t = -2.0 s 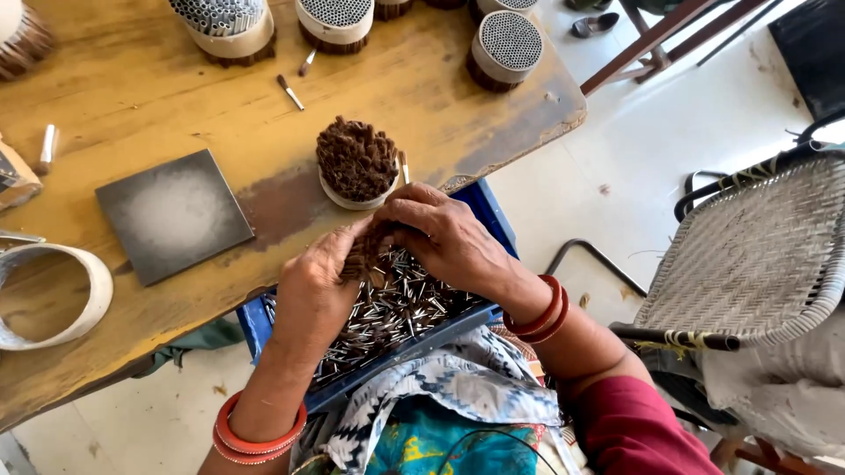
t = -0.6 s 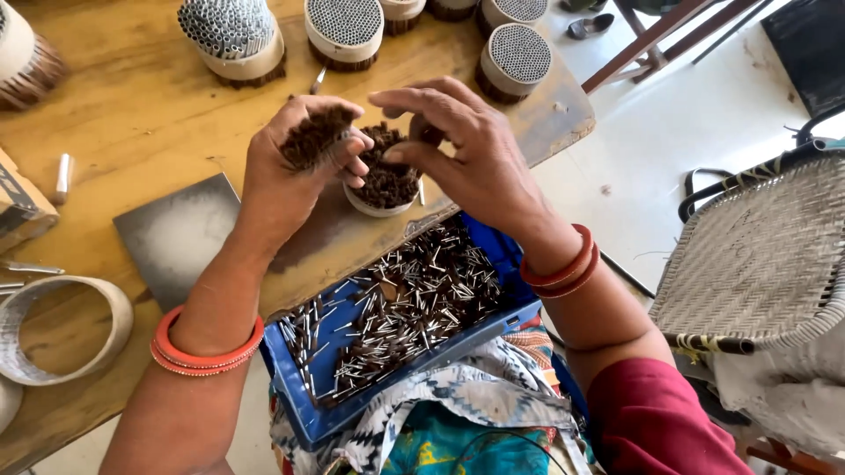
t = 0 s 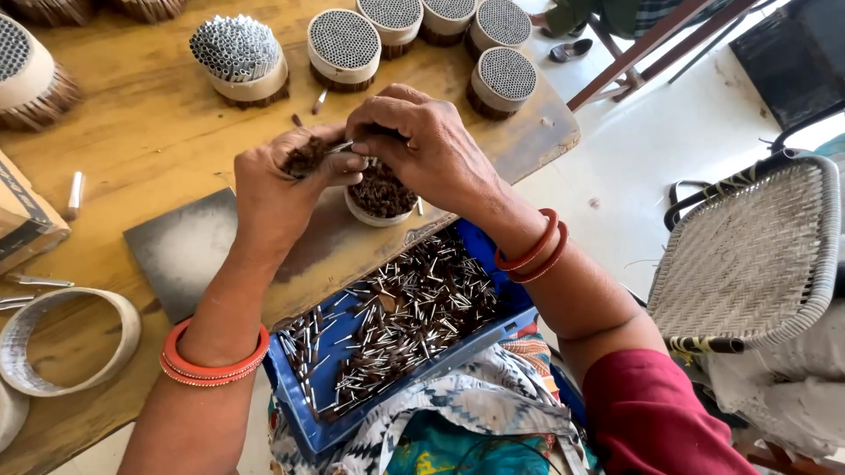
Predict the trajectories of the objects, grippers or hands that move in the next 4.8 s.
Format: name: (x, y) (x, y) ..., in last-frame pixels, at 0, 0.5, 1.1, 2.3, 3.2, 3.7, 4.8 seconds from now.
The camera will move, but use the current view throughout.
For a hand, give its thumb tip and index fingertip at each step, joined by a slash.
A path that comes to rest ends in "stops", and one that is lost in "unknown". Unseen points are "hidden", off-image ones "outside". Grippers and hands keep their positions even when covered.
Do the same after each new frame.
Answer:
bunch of brown brush heads with metal ferrules: (314, 154) (307, 160) (281, 144) (376, 186) hidden hidden hidden
left hand: (352, 158)/(344, 121) (330, 149)/(328, 157) (316, 141)/(313, 144) (377, 216)/(317, 99) (388, 234)/(347, 112) (393, 231)/(328, 111) (398, 308)/(355, 274)
right hand: (360, 144)/(356, 124) (387, 207)/(380, 196) (385, 209)/(372, 199) (372, 190)/(365, 178) (388, 211)/(377, 202) (365, 263)/(356, 141) (434, 370)/(444, 371)

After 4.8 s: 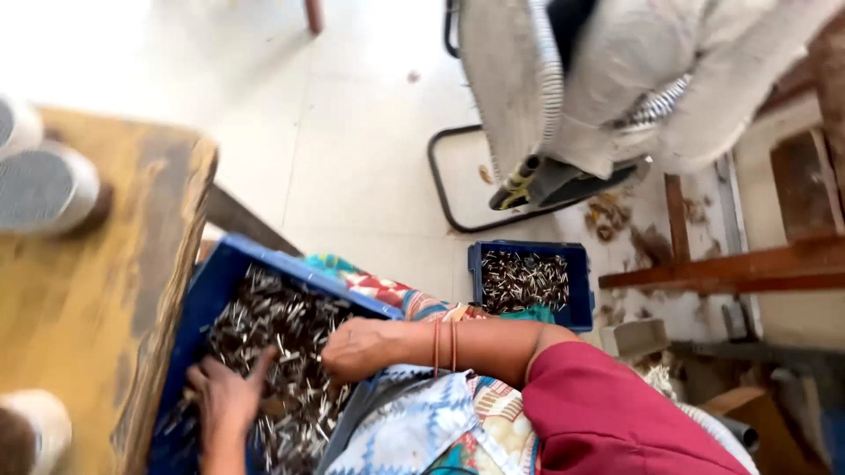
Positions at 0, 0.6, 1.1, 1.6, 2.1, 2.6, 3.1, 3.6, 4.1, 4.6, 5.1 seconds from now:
bunch of brown brush heads with metal ferrules: hidden (255, 367) (229, 371) (236, 369) (251, 362) (231, 369) (237, 362) (234, 357) (229, 372) (235, 385) (237, 375)
left hand: (276, 356)/(212, 367) (257, 374)/(252, 353) unknown
right hand: (337, 391)/(349, 376) (308, 391)/(259, 338) (257, 388)/(238, 381) (258, 356)/(240, 362) (262, 377)/(243, 373) (245, 385)/(230, 368) (250, 375)/(245, 366) (252, 372)/(232, 364) (246, 390)/(236, 377) (256, 378)/(227, 381) (261, 390)/(232, 385)

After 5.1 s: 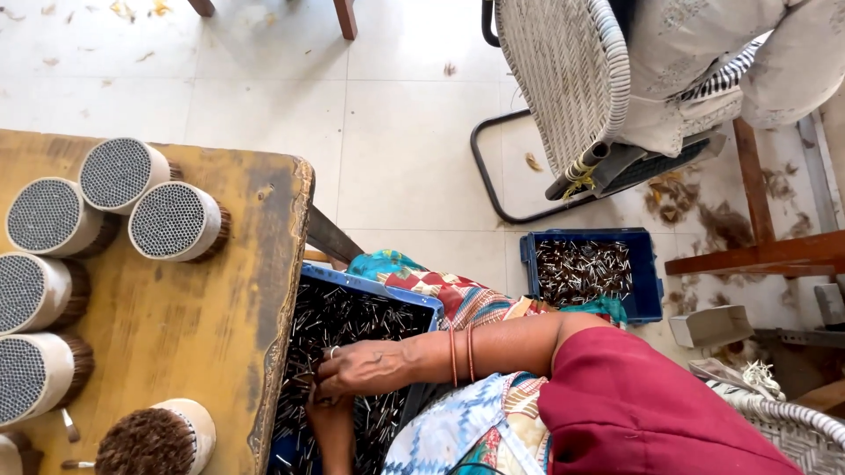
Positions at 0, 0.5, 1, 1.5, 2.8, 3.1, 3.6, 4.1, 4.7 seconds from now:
bunch of brown brush heads with metal ferrules: (321, 385) (334, 399) (305, 371) (305, 393) (308, 391) (309, 377) (308, 390) (309, 376) (316, 390)
left hand: (350, 383)/(338, 369) (350, 380)/(335, 366) (335, 358)/(323, 350) (286, 365)/(295, 349) (296, 365)/(297, 350) (334, 359)/(309, 348) (296, 368)/(297, 350) (343, 361)/(322, 345) (312, 370)/(313, 357)
right hand: (342, 397)/(318, 393) (342, 391)/(317, 397) (304, 373)/(279, 351) (314, 383)/(284, 392) (311, 375)/(289, 378) (304, 394)/(273, 384) (309, 381)/(288, 382) (320, 394)/(287, 386) (331, 384)/(306, 378)

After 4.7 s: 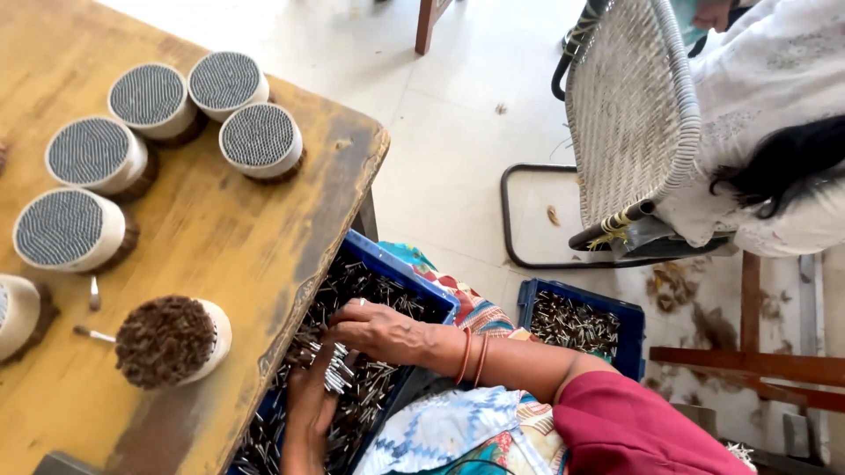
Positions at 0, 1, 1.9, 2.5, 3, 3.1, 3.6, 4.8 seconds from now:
left hand: (324, 343)/(327, 330) (326, 355)/(328, 339) (295, 351)/(318, 345) (340, 363)/(328, 344) (308, 345)/(317, 336) (311, 350)/(319, 338) (334, 363)/(328, 350) (318, 335)/(320, 320)
right hand: (348, 358)/(328, 345) (339, 383)/(328, 373) (350, 385)/(338, 377) (345, 369)/(317, 354) (346, 358)/(332, 346) (340, 383)/(325, 366) (342, 376)/(320, 369) (334, 363)/(310, 358)

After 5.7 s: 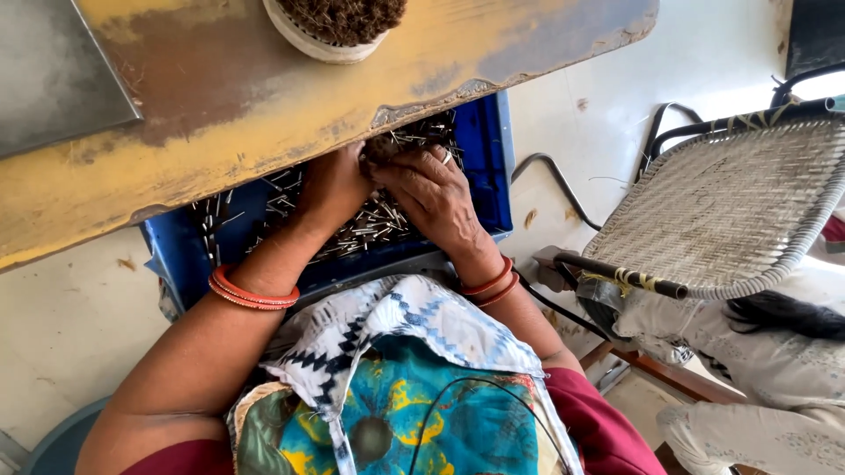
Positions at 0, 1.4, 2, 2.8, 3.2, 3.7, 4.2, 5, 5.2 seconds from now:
bunch of brown brush heads with metal ferrules: (376, 156) (355, 157) (384, 172) (386, 165) (391, 181) (389, 185) (400, 158) (406, 176) (408, 176)
left hand: (382, 170)/(382, 127) (350, 121)/(361, 115) (401, 159)/(410, 136) (409, 183)/(412, 156) (407, 184)/(413, 152) (405, 178)/(408, 148) (403, 171)/(405, 140) (409, 180)/(392, 114) (414, 184)/(405, 108)
right hand: (386, 184)/(377, 166) (406, 166)/(377, 147) (416, 147)/(410, 130) (428, 150)/(420, 148) (378, 207)/(396, 128) (383, 207)/(382, 128) (413, 166)/(413, 141) (408, 165)/(413, 151) (411, 158)/(412, 150)

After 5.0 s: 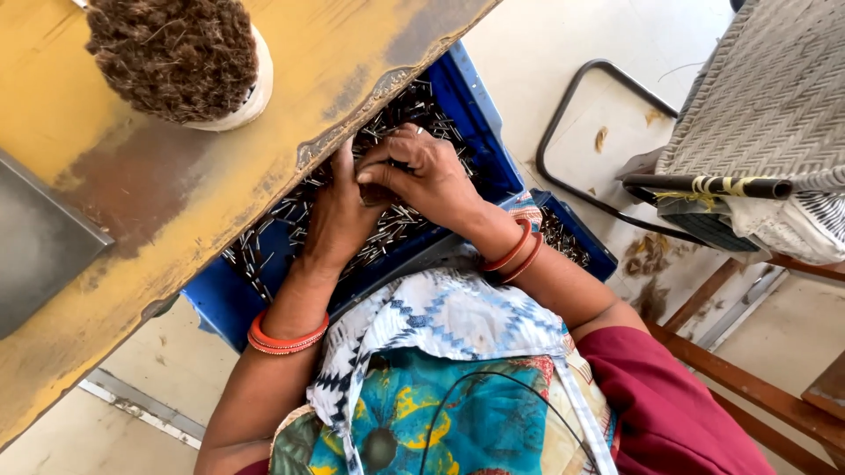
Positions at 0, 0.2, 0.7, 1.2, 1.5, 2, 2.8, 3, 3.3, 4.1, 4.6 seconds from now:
bunch of brown brush heads with metal ferrules: (375, 189) (375, 189) (349, 173) (356, 182) (355, 180) (360, 191) (354, 194) (367, 180) (374, 191) (353, 189) (381, 186)
left hand: (389, 187)/(346, 130) (392, 191)/(348, 123) (372, 191)/(372, 162) (362, 163)/(360, 152) (390, 192)/(389, 168) (372, 182)/(369, 157) (381, 191)/(381, 164) (376, 184)/(358, 138) (387, 187)/(360, 117) (356, 161)/(357, 149) (394, 189)/(366, 119)
right hand: (364, 183)/(365, 167) (367, 173)/(366, 165) (371, 197)/(362, 179) (373, 188)/(368, 169) (389, 159)/(383, 159) (377, 185)/(365, 170) (356, 222)/(328, 170) (362, 198)/(352, 172) (371, 168)/(369, 160) (369, 194)/(362, 174) (382, 156)/(383, 147)

